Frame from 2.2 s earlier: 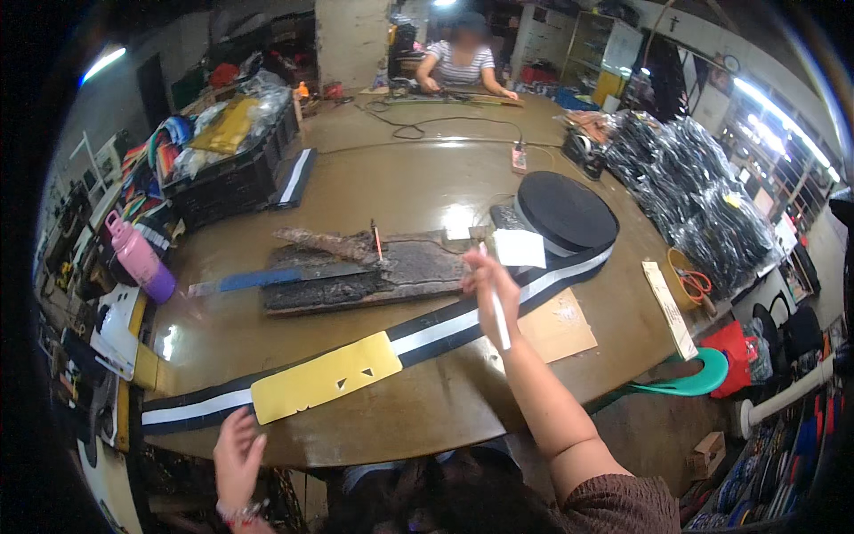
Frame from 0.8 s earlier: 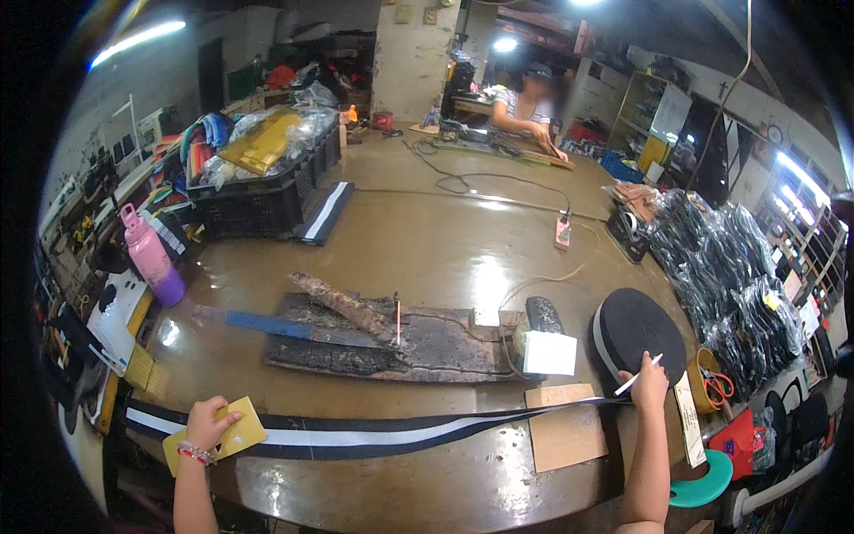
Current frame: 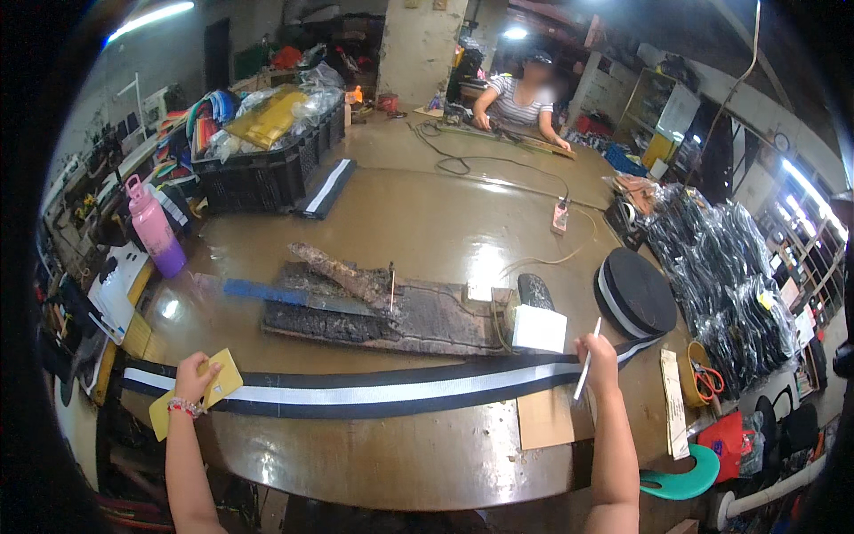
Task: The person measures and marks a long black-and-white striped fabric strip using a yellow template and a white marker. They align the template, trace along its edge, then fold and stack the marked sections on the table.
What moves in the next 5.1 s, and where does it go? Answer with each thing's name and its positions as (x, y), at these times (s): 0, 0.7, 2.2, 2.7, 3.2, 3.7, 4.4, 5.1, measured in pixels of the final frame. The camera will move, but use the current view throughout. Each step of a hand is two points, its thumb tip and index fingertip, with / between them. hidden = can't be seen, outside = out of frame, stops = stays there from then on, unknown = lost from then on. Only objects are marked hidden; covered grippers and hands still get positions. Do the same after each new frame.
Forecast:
yellow template with a cream, handwritten side: (200, 392) (205, 394) (204, 380) (204, 390) (202, 392) (199, 388) (363, 384) (366, 382)
white marker: (587, 359) (557, 387) (520, 394) (564, 437) hidden outside (375, 394) (388, 391)
black-and-white striped fabric strip: (387, 392) (372, 398) (311, 384) (272, 393) stops
left hand: (217, 366)/(205, 366) (220, 368)/(209, 368) (226, 351)/(217, 341) (219, 361)/(213, 359) (215, 361)/(209, 366) (205, 357)/(204, 355) (260, 396)/(257, 378) (349, 438)/(343, 412)
right hand: (576, 344)/(583, 345) (547, 366)/(551, 364) (500, 382)/(499, 370) outside unknown

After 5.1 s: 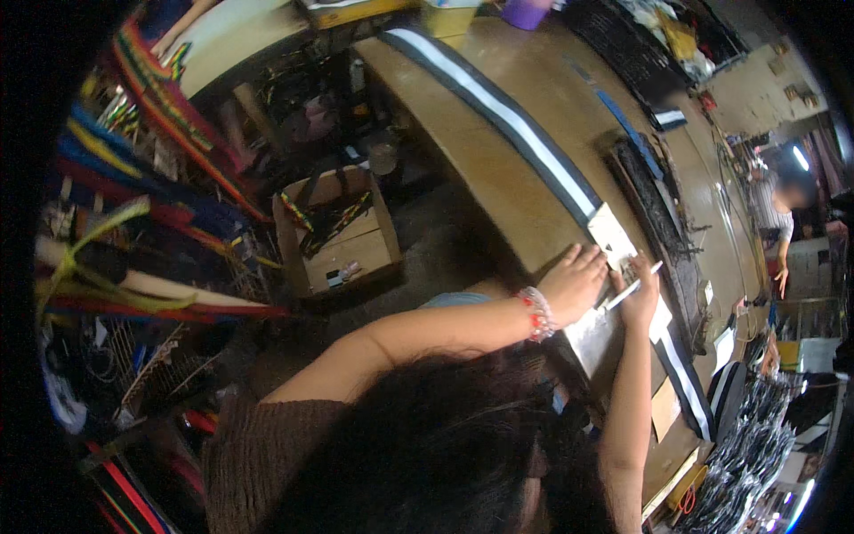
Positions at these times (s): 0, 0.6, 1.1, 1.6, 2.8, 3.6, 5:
yellow template with a cream, handwritten side: (626, 264) (624, 263) (641, 265) (642, 257) (648, 269) (651, 262) (646, 272)
white marker: (632, 286) (636, 290) (622, 291) (620, 289) (658, 336) (628, 277) (640, 331)
left hand: (595, 288)/(600, 265) (590, 285)/(598, 260) (577, 300)/(593, 258) (577, 301)/(592, 258) (581, 299)/(588, 256) (582, 306)/(590, 261) (577, 306)/(604, 266)
right hand: (612, 274)/(634, 259) (614, 280)/(632, 264) (600, 286)/(618, 265) (599, 280)/(617, 262) (642, 328)/(661, 312) (607, 250)/(608, 253) (637, 298)/(630, 315)

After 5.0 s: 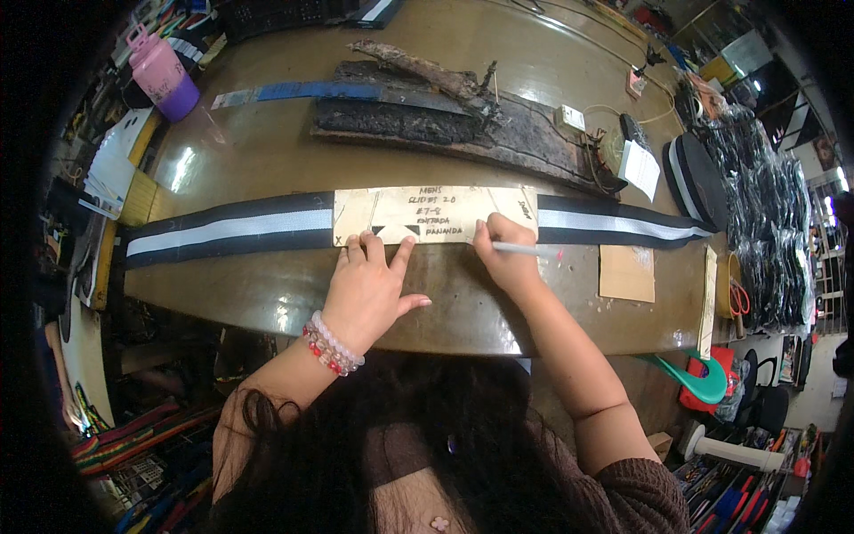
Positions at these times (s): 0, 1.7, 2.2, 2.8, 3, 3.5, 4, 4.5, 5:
yellow template with a cream, handwritten side: (435, 215) (398, 223) (397, 223) (400, 217) (403, 227) (403, 227) (403, 227) (392, 219) (545, 254)
white marker: (514, 247) (556, 194) (556, 197) (523, 215) (523, 218) (522, 221) (525, 224) (576, 211) (613, 290)
black-and-white striped fabric strip: (318, 220) (509, 218) (506, 220) (500, 217) (497, 214) (499, 215) (503, 217) (504, 217) (385, 220)
left hand: (418, 299)/(407, 237) (441, 242)/(483, 219) (447, 242)/(485, 221) (420, 249)/(430, 231) (517, 302)/(549, 296) unknown
right hand: (477, 222)/(490, 241) (525, 174)/(529, 195) (530, 178)/(536, 201) (512, 192)/(525, 199) (510, 194)/(524, 201) (510, 198)/(524, 202) (514, 203)/(522, 206) (536, 178)/(544, 197) (607, 254)/(568, 182)

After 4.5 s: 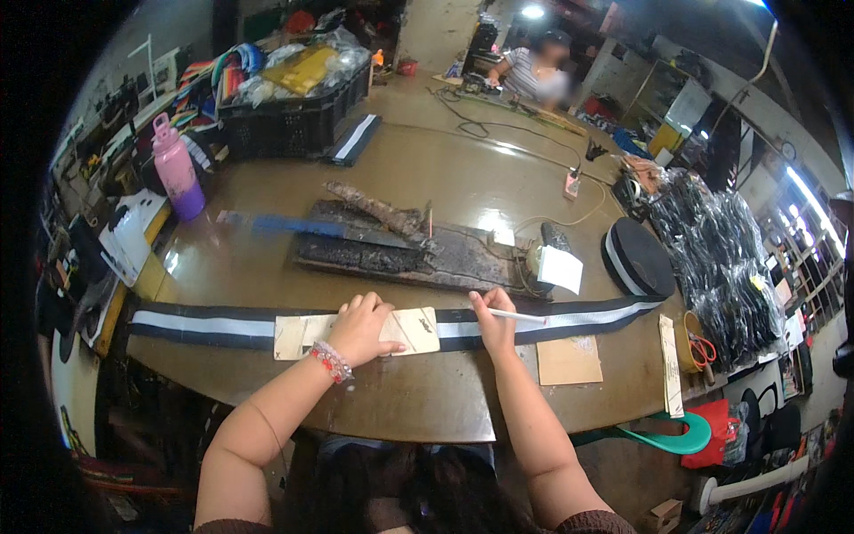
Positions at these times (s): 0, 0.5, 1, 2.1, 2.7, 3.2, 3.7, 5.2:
yellow template with a cream, handwritten side: (356, 332) (458, 349) (586, 358) (438, 331) (423, 336) (434, 333) stops
white marker: (511, 315) (529, 371) (651, 407) (406, 353) (506, 348) (462, 374) (473, 366) (557, 331)
black-and-white striped fabric strip: (451, 328) (348, 332) (366, 340) (344, 340) stops
left hand: (400, 347)/(389, 308) (469, 316)/(464, 313) (438, 328)/(425, 326) (386, 390)/(387, 378) (387, 378)/(405, 351) (388, 379)/(403, 353) (403, 375)/(406, 356) (481, 352)/(497, 335)
right hand: (473, 292)/(483, 308) (514, 343)/(485, 293) (682, 385)/(653, 318) (390, 362)/(388, 334) (483, 352)/(486, 316) (426, 367)/(428, 362) (442, 356)/(440, 357) (537, 307)/(528, 319)

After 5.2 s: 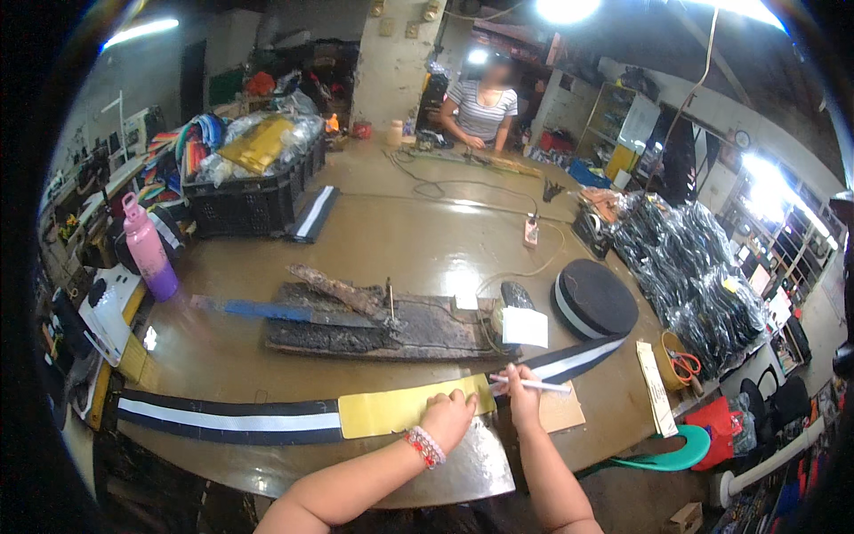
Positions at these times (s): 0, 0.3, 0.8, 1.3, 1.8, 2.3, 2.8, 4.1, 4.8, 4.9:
yellow template with a cream, handwritten side: (414, 406) (409, 409) (406, 416) (360, 425) (367, 418) (371, 416) (446, 401) (656, 387) stops
white marker: (531, 383) (534, 371) (523, 386) (512, 369) (515, 361) (513, 367) (480, 430) (431, 465) (96, 339) (95, 342)
black-and-white striped fabric strip: (323, 421) (323, 421) (323, 421) (464, 395) (466, 392) (458, 392) (343, 416) stops
left hand: (459, 415)/(472, 395) (459, 414)/(477, 391) (459, 414)/(475, 392) (406, 431)/(428, 407) (399, 431)/(417, 411) (345, 451)/(344, 420) (374, 420)/(393, 405) (421, 465)/(431, 451) (110, 343)/(105, 338) (106, 346)/(95, 342)
right hand: (507, 364)/(501, 377) (509, 355)/(506, 371) (496, 372)/(502, 388) (482, 361)/(487, 379) (492, 351)/(485, 360) (481, 356)/(486, 367) (450, 419)/(456, 398) (411, 451)/(407, 425) (431, 428)/(428, 419) (481, 412)/(482, 404)

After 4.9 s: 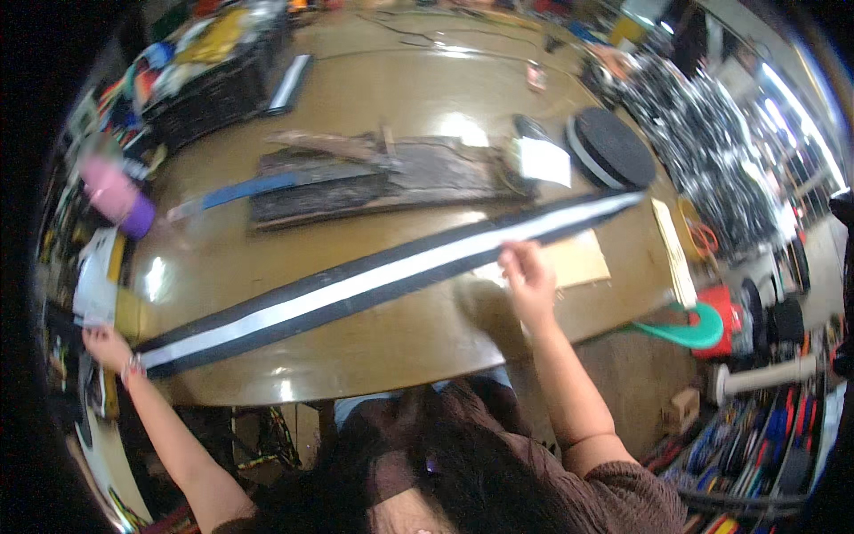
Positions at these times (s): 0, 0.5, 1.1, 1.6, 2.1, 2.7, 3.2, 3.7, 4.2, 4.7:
black-and-white striped fabric strip: (387, 275) (426, 261) (412, 293) (375, 346) (439, 313) (410, 350) (378, 122) (363, 160) stops
left hand: (102, 321)/(92, 325) (434, 316)/(442, 306) (483, 284)/(490, 278) (297, 378)/(234, 328) (246, 345)/(253, 324) (414, 366)/(379, 301) (315, 143)/(309, 147) (328, 158)/(323, 166) (333, 167)/(326, 171) (333, 167)/(326, 170)
right hand: (506, 263)/(505, 253) (528, 228)/(533, 216) (520, 227)/(532, 237) (521, 205)/(545, 178) (574, 131)/(592, 132) (589, 300)/(481, 260) (479, 94)/(473, 106) (427, 137)/(433, 145) (426, 149)/(433, 149) (425, 149)/(435, 148)

